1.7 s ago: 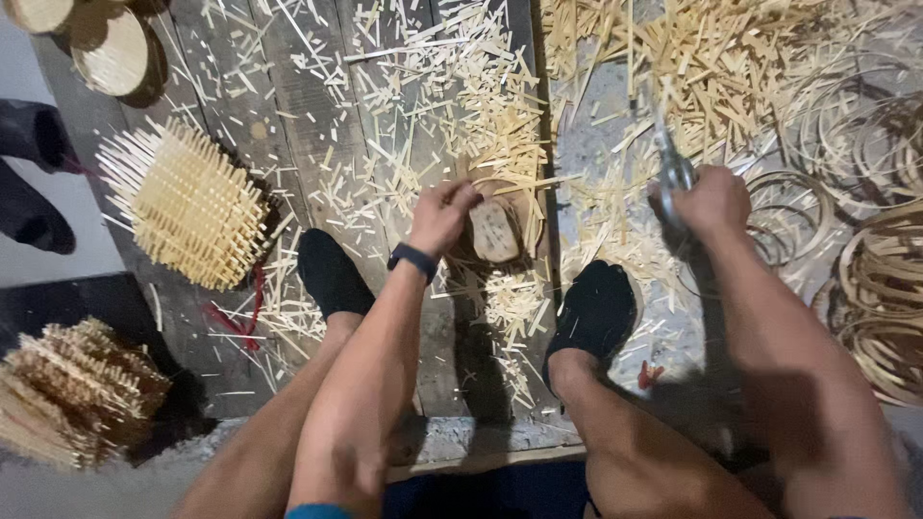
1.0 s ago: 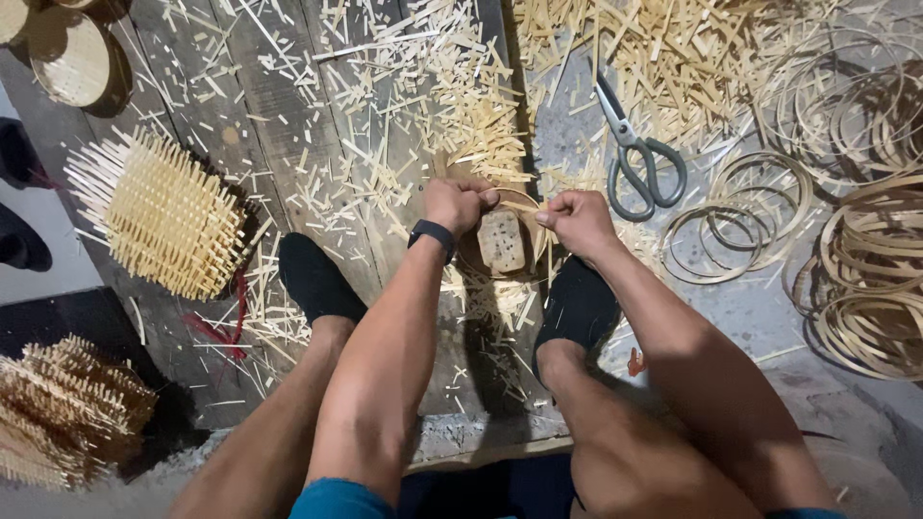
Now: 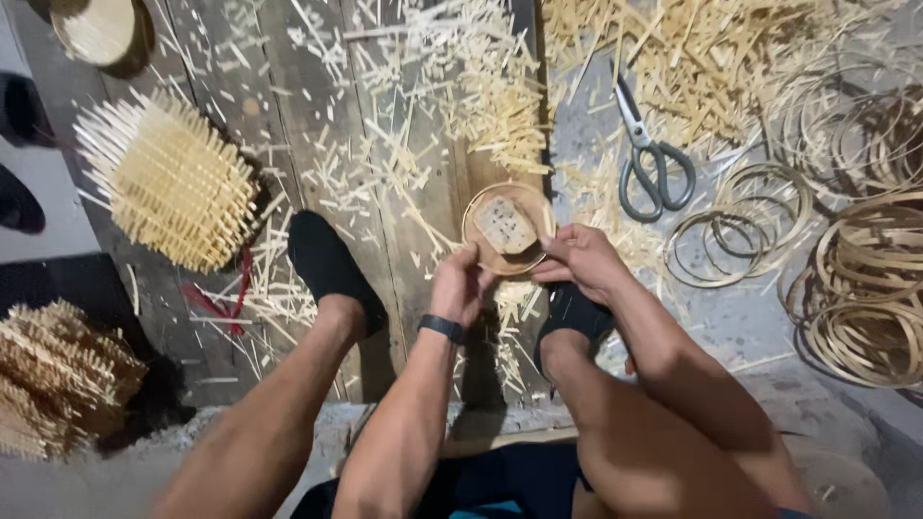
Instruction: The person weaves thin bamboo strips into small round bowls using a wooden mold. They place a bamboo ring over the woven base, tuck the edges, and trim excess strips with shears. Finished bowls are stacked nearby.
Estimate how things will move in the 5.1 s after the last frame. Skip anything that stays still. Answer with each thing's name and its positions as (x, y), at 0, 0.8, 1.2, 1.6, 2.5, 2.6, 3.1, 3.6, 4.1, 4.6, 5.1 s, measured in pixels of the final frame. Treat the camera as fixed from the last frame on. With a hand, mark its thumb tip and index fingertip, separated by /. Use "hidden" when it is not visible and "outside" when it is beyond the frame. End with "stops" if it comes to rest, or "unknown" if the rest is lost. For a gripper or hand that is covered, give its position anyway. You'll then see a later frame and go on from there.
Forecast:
round wooden mold with block handle: (506, 228) (525, 252) (525, 262) (589, 256) (494, 231) (496, 230) (501, 226) (501, 226) (501, 226) hidden hidden
small round woven bamboo bowl: (508, 228) (508, 234) (493, 228) (438, 37) outside stops
woven bamboo bowl base: hidden hidden hidden hidden hidden hidden (146, 192) (185, 186) (133, 152) (491, 226) (494, 223)
left hand: (473, 247)/(486, 241) (512, 233)/(503, 210) (476, 188)/(491, 183) (371, 30)/(394, 44) (369, 202)/(358, 180) (269, 211)/(247, 190) (223, 248)/(219, 242) (248, 233)/(228, 237) (213, 214)/(211, 217) (454, 254)/(444, 250) (460, 234)/(456, 224)
right hand: (542, 234)/(545, 239) (527, 249)/(541, 238) (529, 260)/(535, 249) (617, 257)/(604, 244) (535, 240)/(530, 238) (541, 245)/(535, 248) (559, 250)/(551, 253) (553, 254)/(546, 256) (563, 239)/(551, 240) (543, 240)/(543, 230) (535, 242)/(542, 220)

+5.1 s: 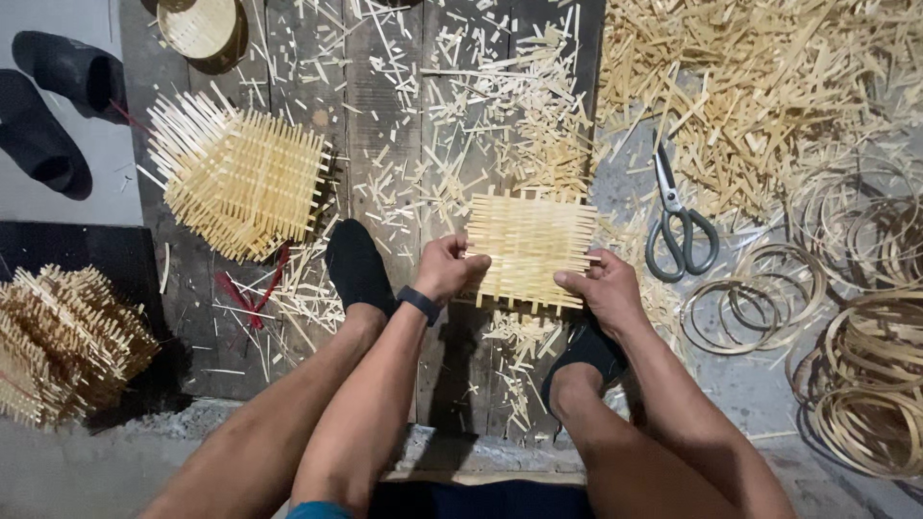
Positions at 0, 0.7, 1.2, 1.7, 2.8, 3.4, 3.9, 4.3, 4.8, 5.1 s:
woven bamboo bowl base: (529, 249) (534, 270) stops
thin bamboo ring: hidden hidden (778, 298) (670, 475) (562, 349) (542, 358) (535, 344) (532, 343) (534, 360) (527, 354)
left hand: (486, 259)/(482, 250) (465, 255)/(441, 232) (511, 275)/(509, 258) (612, 358)/(643, 337) (477, 271)/(506, 286) (513, 270)/(508, 284) (494, 261)/(491, 289) (487, 269)/(489, 290) (475, 298)/(475, 318) (472, 291)/(487, 306)
right hand: (557, 274)/(564, 255) (736, 294)/(754, 291) (785, 307)/(786, 310) (651, 425)/(672, 400) (675, 302)/(632, 328) (611, 290)/(599, 338) (624, 301)/(581, 319) (625, 316)/(581, 320) (622, 370)/(590, 369) (616, 346)/(605, 378)

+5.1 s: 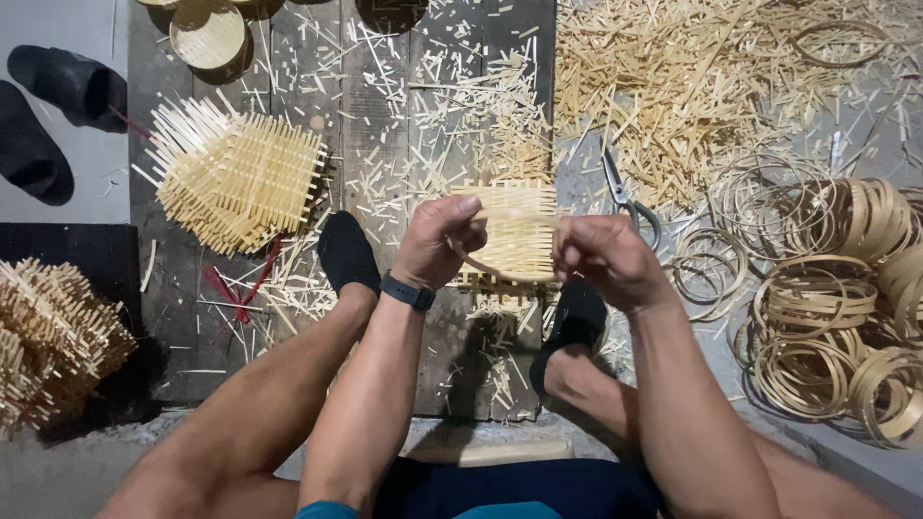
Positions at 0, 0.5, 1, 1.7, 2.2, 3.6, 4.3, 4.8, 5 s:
thin bamboo ring: (512, 248) (516, 259) (534, 264) (575, 214) (529, 244) (502, 235) (500, 242) stops
left hand: (468, 200)/(478, 217) (491, 197)/(481, 215) (512, 200)/(517, 235) (466, 187)/(497, 211) (465, 201)/(500, 208) (464, 233)/(456, 226) (462, 235)/(448, 242) (460, 238)/(445, 236) (463, 237)/(454, 235)
right hand: (581, 223)/(573, 260) (558, 201)/(569, 233) (546, 207)/(549, 193) (584, 193)/(579, 207) (596, 189)/(568, 206) (542, 233)/(547, 225) (535, 239)/(549, 234) stops

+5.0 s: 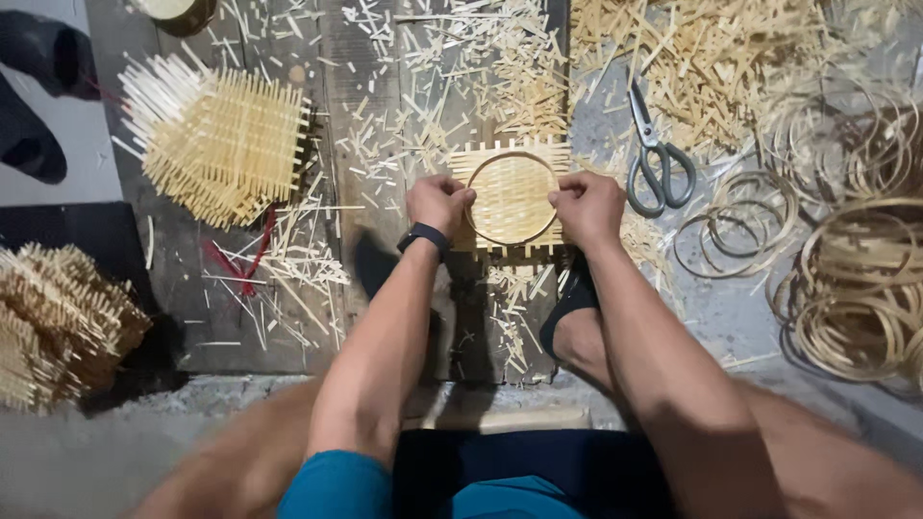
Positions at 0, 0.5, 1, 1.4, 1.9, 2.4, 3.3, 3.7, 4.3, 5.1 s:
woven bamboo bowl base: (512, 196) (512, 196) (512, 196) (526, 202) (527, 203) (526, 199) (521, 208) (516, 203) (503, 205) (530, 169)
thin bamboo ring: (512, 198) (513, 200) (515, 206) (527, 206) (526, 210) (525, 207) (523, 216) (517, 216) (501, 205) (513, 184)
left hand: (470, 192)/(460, 189) (471, 194)/(462, 189) (472, 203)/(463, 195) (520, 161)/(518, 152) (521, 172)/(509, 154) (523, 162)/(517, 151) (523, 164)/(510, 176) (502, 165)/(497, 167) (475, 192)/(471, 187) (519, 208)/(513, 148)
right hand: (555, 192)/(564, 183) (557, 195)/(561, 194) (561, 202)/(568, 203) (515, 255)/(519, 249) (518, 257)/(526, 256) (519, 253)/(519, 260) (558, 180)/(562, 189) (539, 154)/(534, 159) (674, 98)/(665, 71) (637, 195)/(655, 168)

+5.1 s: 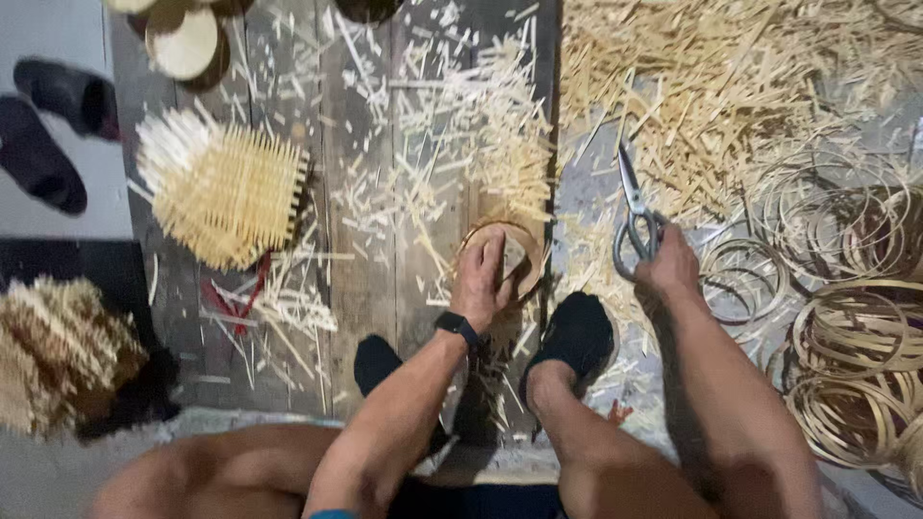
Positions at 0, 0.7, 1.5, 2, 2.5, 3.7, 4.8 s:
grey-handled metal shears: (637, 216) (577, 261) (603, 233) (589, 240) (593, 242) (579, 236) (608, 224)
round wooden mold with block handle: (508, 255) (507, 235) (520, 234) (527, 242) (517, 241) (513, 246) (519, 249)
woven bamboo bowl base: (503, 259) (507, 237) (518, 234) (521, 242) (514, 242) (508, 246) (515, 244)
thin bamboo ring: (503, 259) (507, 237) (518, 234) (521, 242) (514, 242) (508, 246) (515, 244)
left hand: (511, 281)/(501, 227) (537, 259)/(488, 218) (514, 268)/(513, 216) (514, 266)/(529, 223) (530, 271)/(531, 231) (518, 270)/(515, 222) (515, 279)/(535, 237)
right hand: (643, 262)/(662, 235) (585, 277)/(613, 269) (620, 261)/(652, 233) (605, 267)/(630, 245) (612, 253)/(625, 239) (610, 259)/(621, 241) (621, 251)/(632, 234)

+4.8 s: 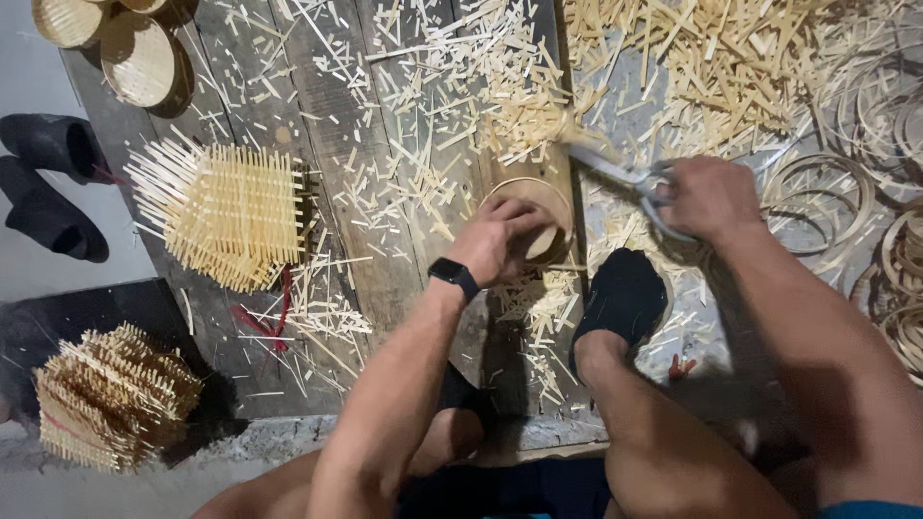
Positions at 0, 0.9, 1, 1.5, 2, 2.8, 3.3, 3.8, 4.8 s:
grey-handled metal shears: (635, 179) (677, 162) stops
round wooden mold with block handle: (532, 226) (546, 232) (545, 228) (539, 228) (547, 253) (586, 263) (559, 259) (518, 243) hidden
woven bamboo bowl base: (528, 221) (546, 230) (543, 228) (538, 227) (528, 239) (484, 196) hidden hidden hidden
thin bamboo ring: (528, 221) (546, 230) (543, 228) (538, 227) (527, 236) (484, 196) hidden hidden hidden
square woven bamboo mat: (245, 205) (245, 205) (245, 205) (245, 205) (245, 205) (245, 205) (245, 205) (245, 205) (521, 248)
left hand: (532, 259)/(549, 210) (518, 200)/(506, 203) (504, 198)/(502, 199) (516, 251)/(521, 251) (526, 245)/(512, 228) (454, 141)/(460, 163) (490, 198)/(489, 173) (353, 209)/(338, 198) (476, 268)/(458, 248)
right hand: (652, 208)/(665, 186) (575, 203)/(579, 202) (578, 214)/(577, 219) (575, 236)/(578, 242) (546, 267)/(550, 254) (607, 276)/(591, 263) (588, 268)/(571, 254) (552, 262)/(551, 268) (559, 252)/(573, 245)

